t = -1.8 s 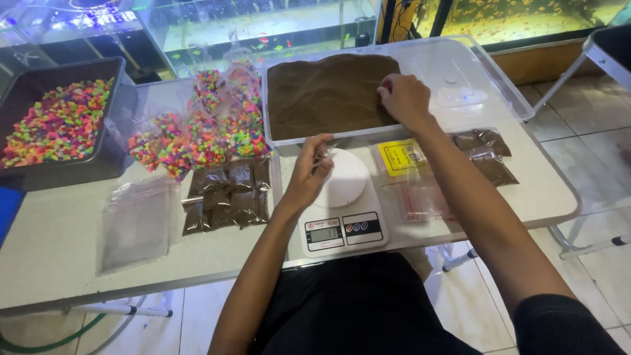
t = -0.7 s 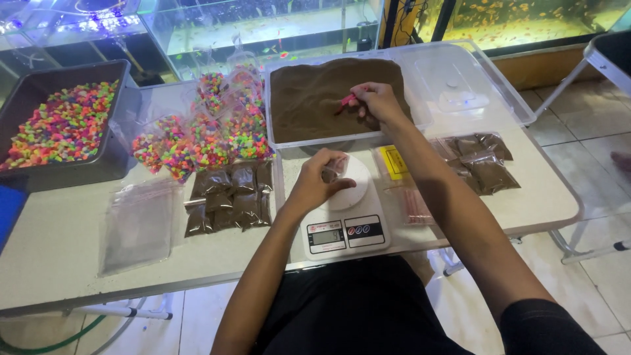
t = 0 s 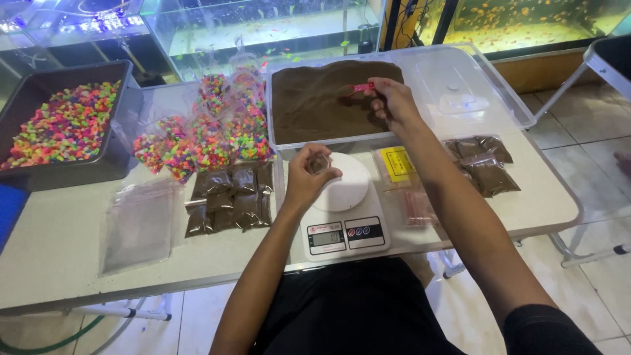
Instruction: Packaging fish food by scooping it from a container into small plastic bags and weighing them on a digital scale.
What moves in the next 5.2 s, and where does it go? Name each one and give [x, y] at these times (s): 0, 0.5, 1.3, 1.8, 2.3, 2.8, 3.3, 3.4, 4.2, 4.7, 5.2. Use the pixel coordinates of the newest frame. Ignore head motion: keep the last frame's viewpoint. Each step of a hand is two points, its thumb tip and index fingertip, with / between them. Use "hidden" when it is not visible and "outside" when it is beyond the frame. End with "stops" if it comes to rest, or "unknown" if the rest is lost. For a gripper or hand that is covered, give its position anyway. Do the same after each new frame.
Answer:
red plastic measuring scoop: [361, 89] [360, 100] [333, 142] [325, 152] [392, 99] [349, 121] [354, 100] [354, 97] [353, 108] [332, 139] [324, 149]
left hand: [345, 171]/[329, 154] [343, 162]/[320, 150] stops
right hand: [377, 81]/[369, 79] [381, 91]/[369, 90] [345, 130]/[337, 126] [332, 152]/[322, 152] [394, 97]/[392, 92] [339, 105]/[341, 109] [365, 87]/[359, 88] [369, 86]/[363, 85] [374, 98]/[363, 97] [346, 126]/[339, 124] [332, 147]/[326, 145]

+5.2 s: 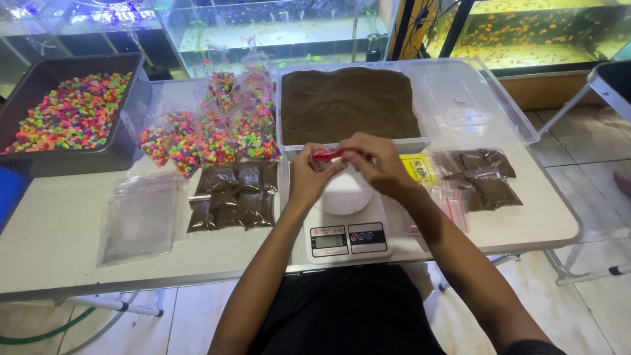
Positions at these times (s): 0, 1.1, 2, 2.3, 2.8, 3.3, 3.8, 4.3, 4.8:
red plastic measuring scoop: [333, 154] [394, 132] stops
small clear zip bag: [319, 164] [329, 174] [330, 171] [330, 170] [331, 170] [330, 171] [330, 170] stops
left hand: [346, 166]/[331, 155] [345, 163]/[341, 155] [354, 175]/[346, 158] stops
right hand: [342, 153]/[336, 150] [393, 129]/[392, 126] stops

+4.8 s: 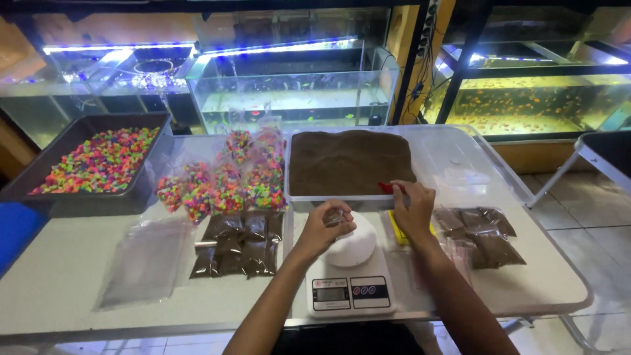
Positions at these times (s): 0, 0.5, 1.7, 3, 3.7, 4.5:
red plastic measuring scoop: [392, 187] [389, 189] [390, 187] [371, 177] [382, 160] [359, 204]
right hand: [392, 187]/[391, 185] [390, 187]/[390, 183] [393, 186]/[391, 184] [376, 168]/[372, 168] [404, 158]/[394, 155] [379, 193]/[368, 190]

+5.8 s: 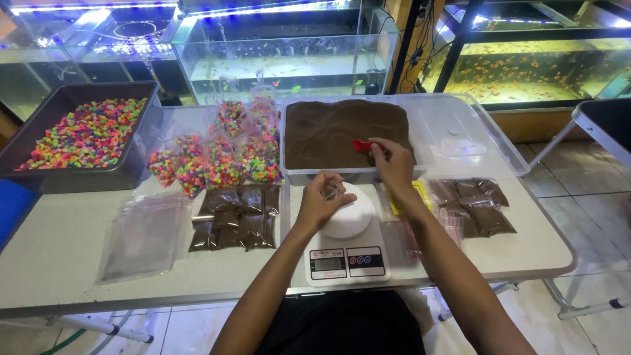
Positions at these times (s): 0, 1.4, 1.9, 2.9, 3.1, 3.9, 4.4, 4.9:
red plastic measuring scoop: [369, 146] [361, 155] [348, 173] [346, 175] [349, 173] [352, 174] stops
left hand: [356, 199]/[343, 183] [357, 196]/[341, 180] [360, 197]/[342, 178] [352, 204]/[343, 168] [351, 217]/[347, 171] [347, 207]/[344, 179] [350, 205]/[350, 179] [350, 201]/[349, 180]
right hand: [373, 148]/[369, 142] [390, 148]/[377, 146] [365, 163]/[358, 163] [347, 177]/[343, 173] [349, 173]/[348, 173] [358, 168]/[353, 169] [357, 178]/[350, 163] [404, 236]/[404, 230]

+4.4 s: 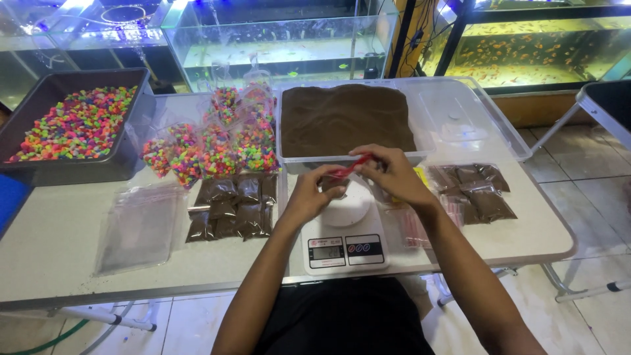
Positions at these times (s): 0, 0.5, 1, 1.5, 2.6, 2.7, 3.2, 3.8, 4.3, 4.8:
red plastic measuring scoop: [350, 166] [351, 167] [354, 167] [354, 166] [361, 156] [364, 152] [365, 138] [362, 123] [361, 142] [350, 155]
left hand: [349, 195]/[349, 169] [349, 191]/[348, 169] [350, 191]/[350, 170] [348, 189]/[349, 168] [356, 181]/[346, 170] [356, 179]/[347, 167] [352, 179]/[338, 160] [350, 176]/[337, 164] [351, 172]/[337, 159] [352, 176]/[335, 157]
right hand: [356, 168]/[349, 152] [404, 228]/[404, 222] outside [407, 152]/[417, 134] [372, 149]/[364, 143] [380, 143]/[372, 139] [367, 128]/[363, 128] [378, 115]/[370, 115] [375, 127]/[366, 131] [357, 145]/[349, 145]

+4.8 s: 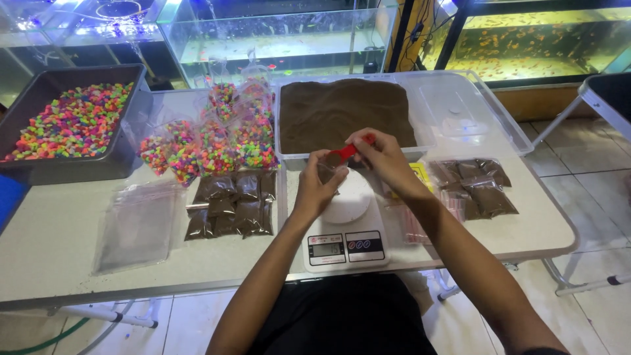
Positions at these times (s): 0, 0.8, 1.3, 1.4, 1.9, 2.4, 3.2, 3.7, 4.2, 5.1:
red plastic measuring scoop: [347, 152] [345, 163] [357, 147] [363, 139] [363, 131] [354, 126] [356, 144] [344, 153] [369, 142] hidden
left hand: [349, 173]/[332, 154] [343, 192]/[330, 149] [340, 188]/[329, 149] [338, 187]/[328, 150] [347, 187]/[332, 151] [350, 178]/[330, 159] [347, 170]/[333, 153] [349, 170]/[332, 151] [346, 188]/[330, 150] [341, 193]/[331, 153]
right hand: [354, 141]/[346, 142] [349, 163]/[341, 163] [371, 140]/[361, 136] [380, 130]/[371, 126] [362, 123]/[361, 123] [363, 116]/[357, 116] [373, 132]/[363, 133] [354, 148]/[348, 144] [381, 145]/[376, 134] [413, 149]/[419, 143]

